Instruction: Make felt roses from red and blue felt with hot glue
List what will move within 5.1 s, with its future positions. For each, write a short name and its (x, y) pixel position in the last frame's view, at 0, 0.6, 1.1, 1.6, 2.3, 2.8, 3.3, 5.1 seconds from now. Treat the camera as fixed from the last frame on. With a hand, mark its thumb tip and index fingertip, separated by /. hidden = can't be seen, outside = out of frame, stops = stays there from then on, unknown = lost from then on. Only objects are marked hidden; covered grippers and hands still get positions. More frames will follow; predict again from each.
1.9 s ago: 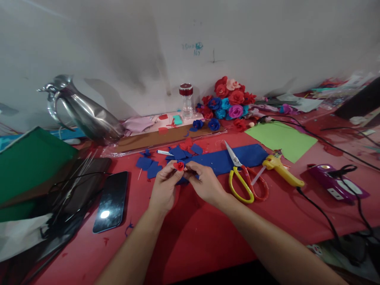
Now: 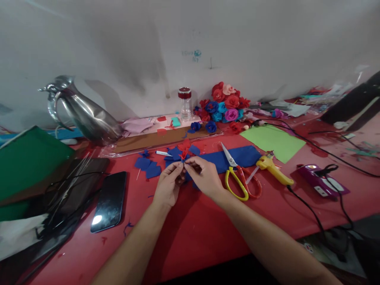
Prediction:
red felt rosebud on a blue stem: (184, 157) (186, 157) (175, 158) (151, 152) (133, 150) (187, 158) (173, 152) hidden
left hand: (186, 164)/(184, 167) (185, 165)/(182, 163) (179, 163)/(174, 164) (162, 157)/(155, 161) (141, 155)/(136, 160) (181, 164)/(181, 164) (170, 160)/(171, 164) unknown
right hand: (186, 166)/(183, 166) (186, 166)/(183, 165) (189, 163)/(185, 163) (188, 171)/(185, 169) (190, 168)/(186, 167) (191, 163)/(186, 161) (189, 144)/(187, 145) (191, 163)/(187, 161)

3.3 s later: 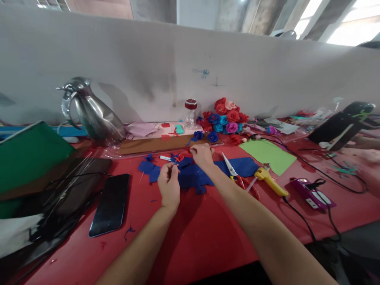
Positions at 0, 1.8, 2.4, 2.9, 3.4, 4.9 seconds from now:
red felt rosebud on a blue stem: (179, 158) hidden (182, 160) (189, 164) stops
red felt petal: hidden hidden (193, 181) (186, 169) stops
right hand: (192, 151)/(189, 152) (195, 169)/(191, 167) (194, 181)/(192, 177) (187, 171)/(191, 170) stops

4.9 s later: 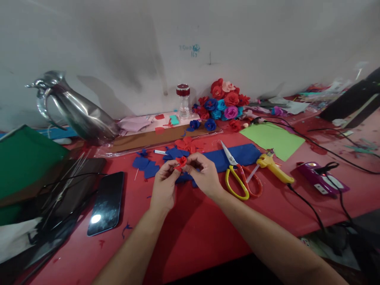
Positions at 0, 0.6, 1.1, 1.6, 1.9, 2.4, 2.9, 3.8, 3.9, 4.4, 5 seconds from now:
red felt rosebud on a blue stem: (182, 161) (184, 161) (183, 164) (186, 161) (185, 164) (183, 167) (182, 165) (183, 161) (182, 160) (181, 158) (166, 166)
right hand: (182, 166)/(186, 166) (183, 165)/(186, 167) (182, 167)/(185, 166) (184, 166)/(180, 168) (183, 168)/(180, 169) (182, 169)/(177, 170) (181, 168)/(177, 171) (182, 165)/(179, 167) (182, 164)/(178, 165) (184, 162)/(183, 166) (185, 162)/(187, 163)

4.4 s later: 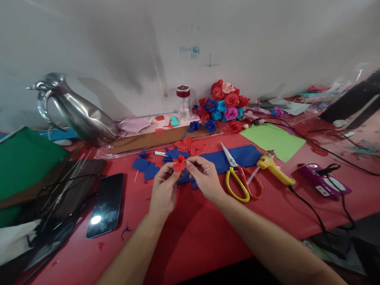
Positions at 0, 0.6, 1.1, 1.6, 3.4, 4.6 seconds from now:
red felt rosebud on a blue stem: (180, 160) (166, 168) (163, 166) (161, 170) (197, 177) (201, 179)
red felt petal: (179, 166) (182, 162) (178, 166) (177, 164) (204, 202) (207, 199)
yellow hot glue gun: (273, 166) (273, 166) (273, 166) (273, 166) (307, 172) (241, 213)
left hand: (185, 169)/(179, 169) (182, 166)/(176, 166) (184, 167)/(177, 165) (183, 165)/(175, 171) (203, 195)/(201, 197) (203, 197)/(203, 199)
right hand: (184, 163)/(183, 167) (185, 163)/(187, 165) (183, 169)/(182, 170) (183, 167)/(184, 165) (289, 178)/(295, 185) (230, 223)/(244, 232)

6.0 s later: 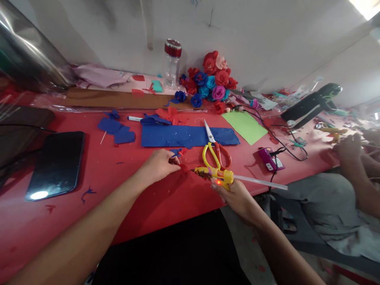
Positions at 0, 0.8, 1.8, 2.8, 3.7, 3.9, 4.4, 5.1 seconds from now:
red felt rosebud on a blue stem: (182, 152) (182, 152) (178, 145) (169, 138) (161, 121) (164, 121) (167, 123) (171, 126)
red felt petal: (184, 169) (183, 169) (182, 160) (178, 154) (179, 124) (177, 124) (176, 125) (173, 128)
yellow hot glue gun: (220, 176) (212, 182) (251, 127) (244, 140) stops
left hand: (179, 167)/(178, 169) (178, 168)/(178, 170) (181, 158)/(177, 160) (178, 152)/(174, 151) (165, 129)/(164, 135) (168, 130)/(166, 137) (173, 135)/(169, 142) (176, 136)/(172, 144)
right hand: (208, 183)/(205, 184) (201, 190)/(203, 193) (246, 134)/(245, 132) (207, 131)/(199, 128) (181, 122)/(179, 123) (179, 121)/(178, 123) (177, 121)/(178, 124) (174, 123)/(176, 125)

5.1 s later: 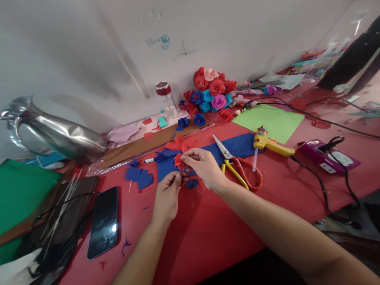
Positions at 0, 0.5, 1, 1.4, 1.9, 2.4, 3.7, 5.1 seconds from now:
right hand: (180, 157)/(182, 159) (179, 158)/(181, 160) (181, 157)/(182, 159) (183, 160)/(183, 157) (175, 169)/(177, 168) (174, 171)/(175, 169) (172, 171)/(176, 169) (176, 169)/(176, 170)

